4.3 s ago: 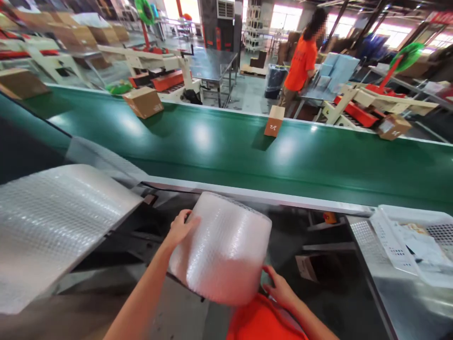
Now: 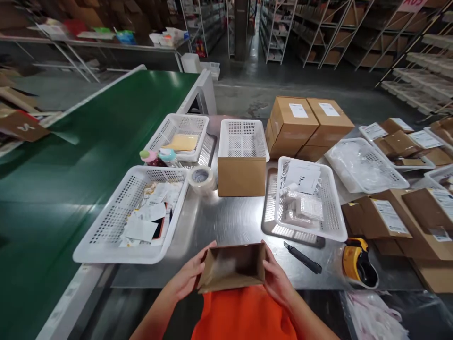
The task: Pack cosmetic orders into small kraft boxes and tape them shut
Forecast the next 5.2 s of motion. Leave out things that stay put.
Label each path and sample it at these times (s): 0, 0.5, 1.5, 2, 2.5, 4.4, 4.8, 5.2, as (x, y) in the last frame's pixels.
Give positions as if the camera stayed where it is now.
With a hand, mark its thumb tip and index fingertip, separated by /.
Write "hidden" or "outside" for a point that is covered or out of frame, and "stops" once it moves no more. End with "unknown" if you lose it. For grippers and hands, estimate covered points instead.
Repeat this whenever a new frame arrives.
small kraft box: (233, 267) (232, 270) (235, 270) (235, 270) (235, 270) (236, 253) (233, 256) (229, 260)
pink Dior paper bag: (302, 178) (302, 178) (302, 178) (302, 178) (302, 178) (303, 177) (315, 166) (228, 249)
left hand: (206, 259)/(218, 244) (214, 258)/(220, 249) (221, 286)/(232, 265) (218, 282)/(233, 268) (219, 282)/(232, 268) (222, 242)/(218, 241) unknown
right hand: (262, 259)/(258, 242) (249, 267)/(252, 256) (246, 263)/(251, 251) (348, 264)/(357, 268) (347, 267)/(362, 268) (310, 179)/(309, 172) (323, 173)/(328, 170) (250, 245)/(247, 251)

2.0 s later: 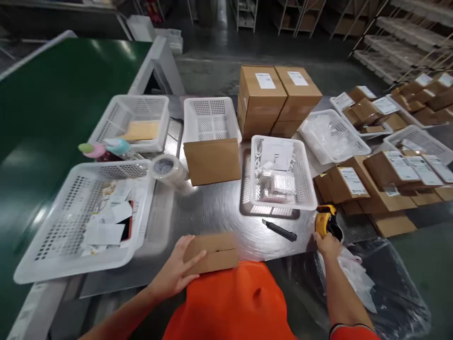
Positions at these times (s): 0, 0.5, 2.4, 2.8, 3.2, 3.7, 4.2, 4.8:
small kraft box: (211, 253) (211, 253) (214, 237) (210, 241) (206, 245) stops
pink Dior paper bag: (277, 155) (277, 155) (277, 153) (283, 139) (200, 235) (197, 236) stops
left hand: (195, 268)/(206, 253) (196, 268)/(206, 253) (196, 229)/(194, 229) unknown
right hand: (318, 227)/(326, 229) (317, 229)/(329, 228) (284, 154)/(282, 147) (290, 145)/(296, 142) (214, 229)/(214, 235) (217, 231)/(214, 236) (215, 240)/(210, 239) (214, 237)/(211, 238)

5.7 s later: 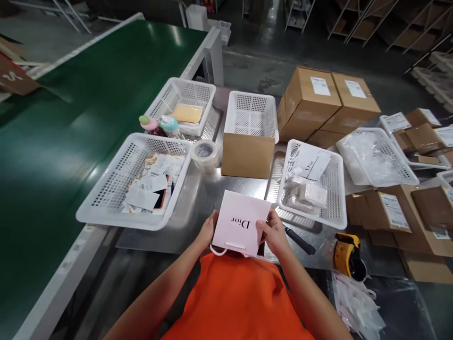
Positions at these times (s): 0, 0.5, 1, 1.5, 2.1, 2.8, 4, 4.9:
pink Dior paper bag: (241, 223) (242, 228) (237, 233) (235, 233) (231, 232) (230, 233) (232, 234) (237, 239)
right hand: (257, 219)/(261, 211) (262, 223)/(269, 206) (252, 233)/(248, 226) (251, 231)/(245, 230) (244, 231)/(242, 227) (241, 234)/(239, 232) (239, 234)/(239, 233) (305, 197)/(319, 188)

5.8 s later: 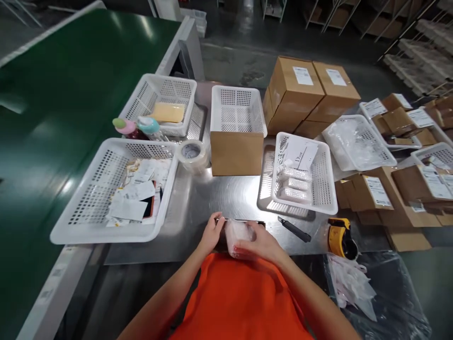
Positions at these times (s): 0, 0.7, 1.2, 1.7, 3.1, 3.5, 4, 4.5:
bubble-wrapped cosmetic item: (239, 238) (233, 235) (231, 236) (231, 234) (235, 239) (235, 245) hidden hidden
left hand: (222, 217)/(221, 213) (221, 216)/(223, 212) (221, 216)/(222, 214) (220, 215)/(222, 213) (229, 230)/(211, 207) (223, 248)/(227, 232) (229, 241)/(226, 234) (228, 254)/(236, 233)
right hand: (234, 248)/(244, 226) (243, 235)/(244, 231) (242, 235)/(240, 231) (238, 234)/(236, 230) (250, 238)/(256, 214) (253, 240)/(252, 233) (252, 234)/(255, 232) (253, 234)/(254, 221)

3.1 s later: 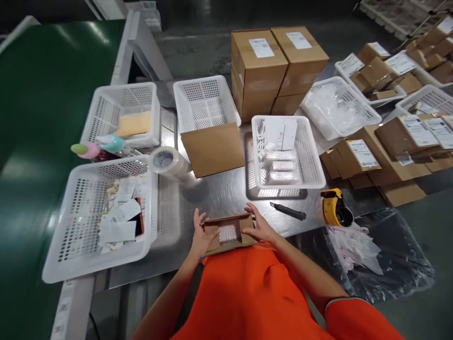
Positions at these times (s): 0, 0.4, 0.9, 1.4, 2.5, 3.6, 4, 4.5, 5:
small kraft box: (229, 234) (229, 237) (231, 232) (231, 232) (230, 233) (234, 223) (222, 228) (214, 226) (209, 228)
yellow tape dispenser: (335, 208) (335, 208) (335, 208) (335, 208) (335, 208) (223, 239) (233, 232) (227, 232) (221, 230)
left hand: (220, 226)/(199, 208) (216, 244)/(218, 229) (222, 237)/(219, 230) (224, 249)/(227, 227) (223, 246)/(229, 229) (226, 244)/(221, 219) (195, 229)/(191, 215) (202, 225)/(208, 235) (181, 232)/(189, 237)
right hand: (241, 229)/(244, 204) (244, 230)/(243, 224) (242, 225)/(246, 221) (244, 224)/(244, 211) (239, 250)/(230, 231) (235, 231)/(246, 236) (242, 225)/(255, 230) (237, 224)/(253, 230) (227, 226)/(244, 229)

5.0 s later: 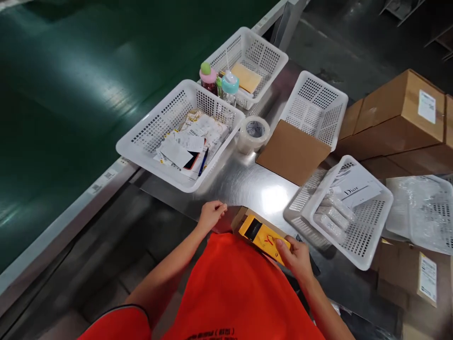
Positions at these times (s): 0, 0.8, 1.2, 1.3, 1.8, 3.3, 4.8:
small kraft box: (246, 221) (244, 223) (253, 226) (254, 226) (259, 237) (267, 264) hidden
yellow tape dispenser: (265, 238) (261, 237) (263, 240) (261, 240) (298, 263) (275, 335) (266, 293)
left hand: (224, 205)/(224, 212) (227, 232)/(237, 211) (241, 246)/(248, 204) (242, 245)/(255, 210) (240, 244)/(253, 215) (243, 265)/(265, 253) unknown
right hand: (275, 241)/(283, 255) (272, 239)/(281, 254) (273, 240)/(281, 255) (271, 239)/(280, 254) (312, 267)/(321, 283) outside (276, 303)/(271, 320)

